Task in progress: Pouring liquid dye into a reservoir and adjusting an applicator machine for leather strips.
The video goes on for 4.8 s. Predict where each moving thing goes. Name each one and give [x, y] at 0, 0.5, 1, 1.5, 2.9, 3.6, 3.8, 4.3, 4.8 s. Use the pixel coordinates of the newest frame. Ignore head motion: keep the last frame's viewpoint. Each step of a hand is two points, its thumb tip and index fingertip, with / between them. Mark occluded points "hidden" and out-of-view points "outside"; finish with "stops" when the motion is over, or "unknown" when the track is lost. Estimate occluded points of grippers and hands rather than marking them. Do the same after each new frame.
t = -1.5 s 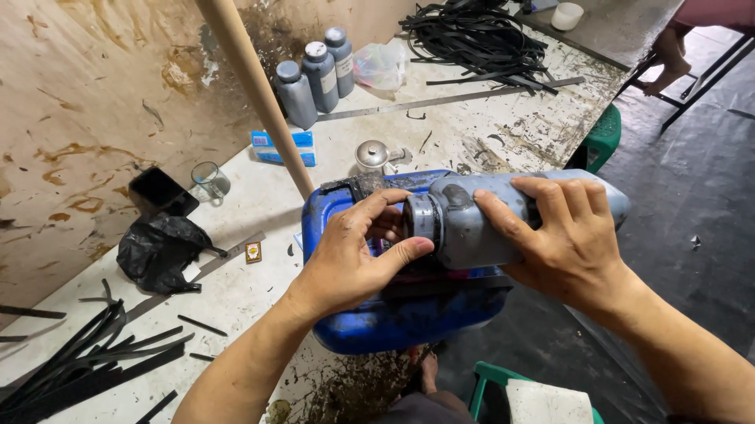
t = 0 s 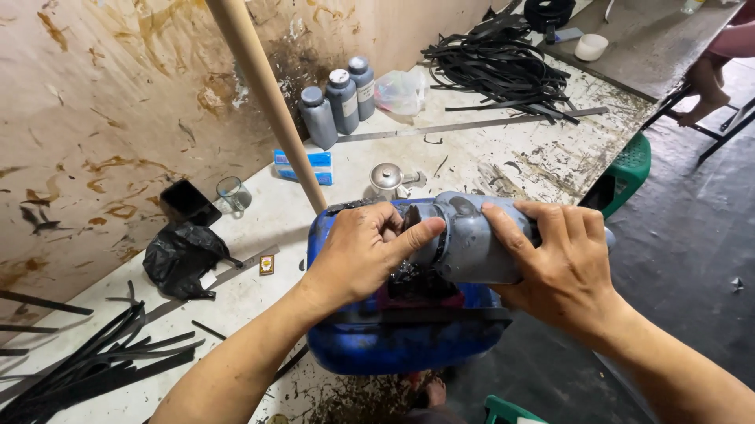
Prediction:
open grey plastic dye bottle: [501, 239] [505, 222] [501, 216] [505, 221] [505, 216] [502, 215] [502, 212] [503, 213] [510, 212]
left hand: [439, 224]/[389, 252] [436, 242]/[420, 195] [429, 194]/[392, 234] [438, 223]/[421, 215] [437, 208]/[401, 231] [434, 217]/[405, 218] [429, 215]/[410, 189] [423, 216]/[400, 224] [429, 223]/[418, 214]
right hand: [481, 271]/[490, 207] [474, 264]/[484, 187] [474, 249]/[483, 190] [477, 255]/[488, 187] [477, 254]/[486, 187] [473, 243]/[481, 188] [478, 245]/[481, 186] [473, 241]/[477, 192] [488, 230]/[479, 198]

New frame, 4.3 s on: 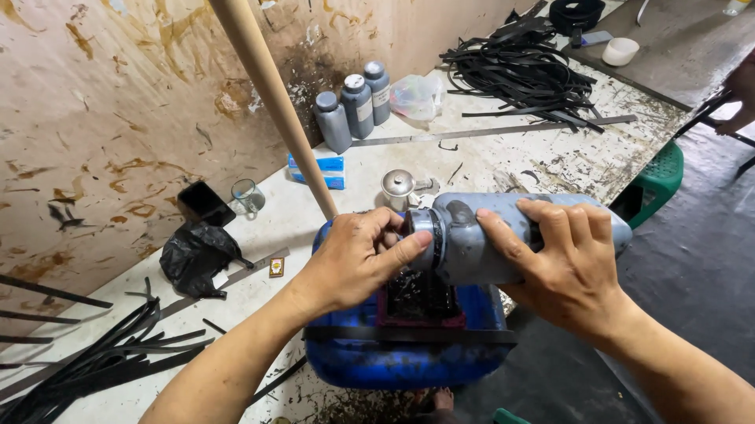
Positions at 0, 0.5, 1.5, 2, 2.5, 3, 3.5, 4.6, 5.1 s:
open grey plastic dye bottle: [510, 238] [517, 238] [514, 241] [517, 235] [516, 233] [517, 233] [518, 232] [482, 195] [467, 196]
left hand: [425, 238]/[402, 244] [431, 247]/[421, 235] [432, 240]/[409, 201] [440, 252]/[424, 202] [447, 276]/[437, 195] [441, 249]/[417, 204] [447, 263]/[429, 206] [457, 282]/[461, 266] [453, 271]/[454, 256]
right hand: [478, 264]/[483, 214] [495, 253]/[485, 221] [479, 274]/[488, 206] [492, 264]/[494, 204] [484, 263]/[495, 202] [489, 263]/[498, 201] [491, 259]/[492, 208] [482, 221]/[478, 173] [473, 212]/[441, 186]

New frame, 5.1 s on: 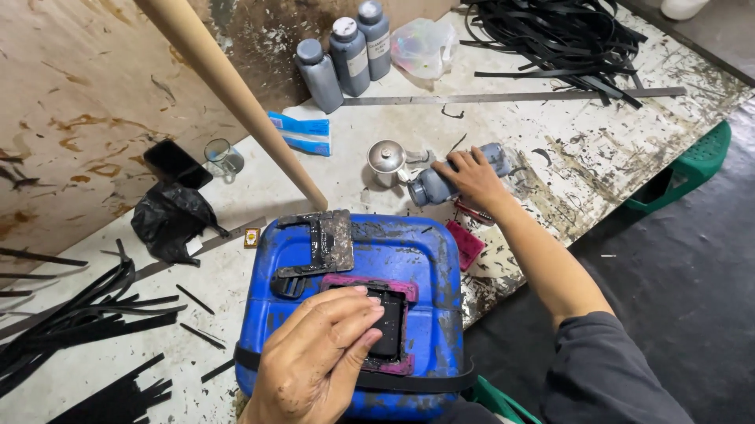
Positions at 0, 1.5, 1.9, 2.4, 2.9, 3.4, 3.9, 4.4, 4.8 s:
open grey plastic dye bottle: [460, 175] [427, 193] [441, 201] [441, 213] [436, 209] [449, 217] hidden hidden hidden
left hand: [378, 330]/[382, 312] [372, 334]/[378, 312] [380, 334]/[385, 312] [389, 339]/[394, 317] [385, 345]/[388, 322] [377, 341]/[382, 320] [349, 344]/[354, 327] [298, 352]/[303, 332] [255, 328]/[258, 310]
right hand: [466, 194]/[431, 162] [414, 214]/[392, 195] [408, 227]/[406, 197] [414, 231]/[414, 197] [397, 234]/[398, 199] [394, 235]/[400, 201] [411, 222]/[418, 193] [489, 259]/[497, 233] [452, 309]/[460, 279]

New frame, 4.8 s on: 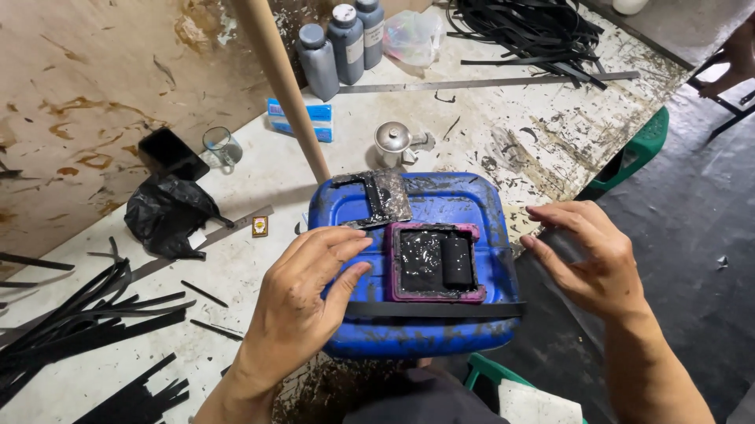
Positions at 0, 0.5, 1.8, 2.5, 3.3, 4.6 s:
notched metal cover plate: [380, 198] [381, 198] [383, 185] [415, 210] [445, 235] [433, 266]
left hand: [366, 263]/[371, 243] [351, 244]/[328, 170] [362, 225]/[341, 135] [422, 279]/[391, 152] [437, 294]/[431, 197] [417, 311]/[418, 222]
right hand: [524, 242]/[533, 212] [427, 197]/[424, 172] [404, 222]/[376, 144] [432, 270]/[432, 137] [460, 302]/[495, 176] [489, 303]/[486, 223]

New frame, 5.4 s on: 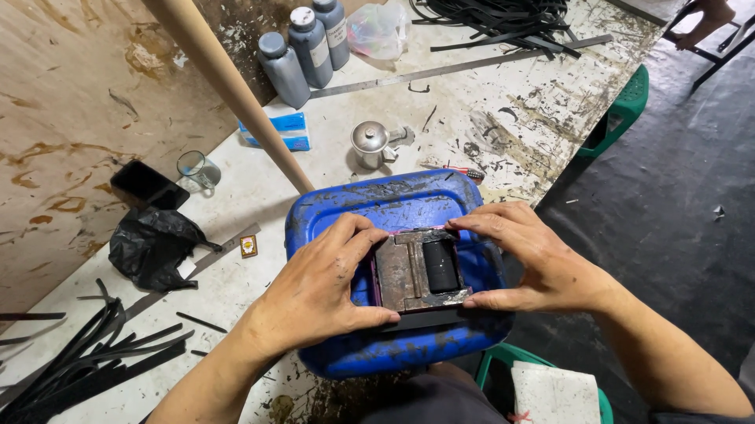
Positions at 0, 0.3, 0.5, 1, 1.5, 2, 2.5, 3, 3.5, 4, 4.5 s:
left hand: [398, 324]/[390, 233] [398, 324]/[390, 233] [398, 323]/[390, 234] [397, 323]/[391, 234] [392, 320]/[384, 232] [392, 318]/[380, 228] [391, 316]/[377, 217] [392, 316]/[378, 220] [387, 316]/[381, 227] stops

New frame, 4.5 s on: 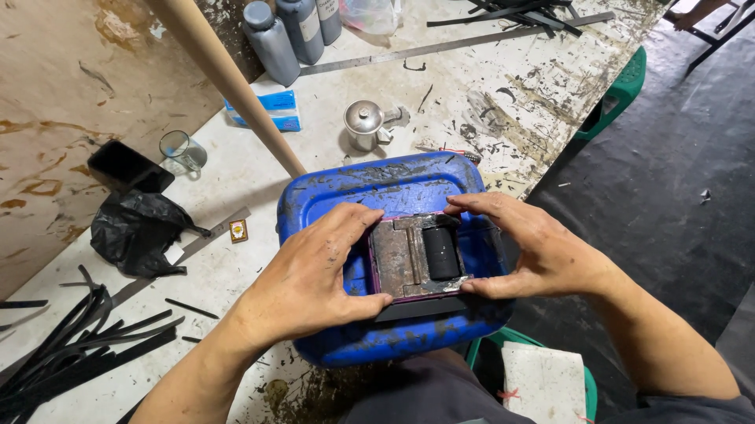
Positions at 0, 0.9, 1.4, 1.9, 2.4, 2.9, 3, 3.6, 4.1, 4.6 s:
right hand: [467, 290]/[455, 203] [469, 293]/[455, 202] [468, 290]/[453, 199] [465, 290]/[452, 202] [462, 290]/[448, 204] [466, 292]/[452, 202] [465, 291]/[454, 201] [468, 290]/[455, 198] [477, 283]/[462, 198] [482, 280]/[466, 203]

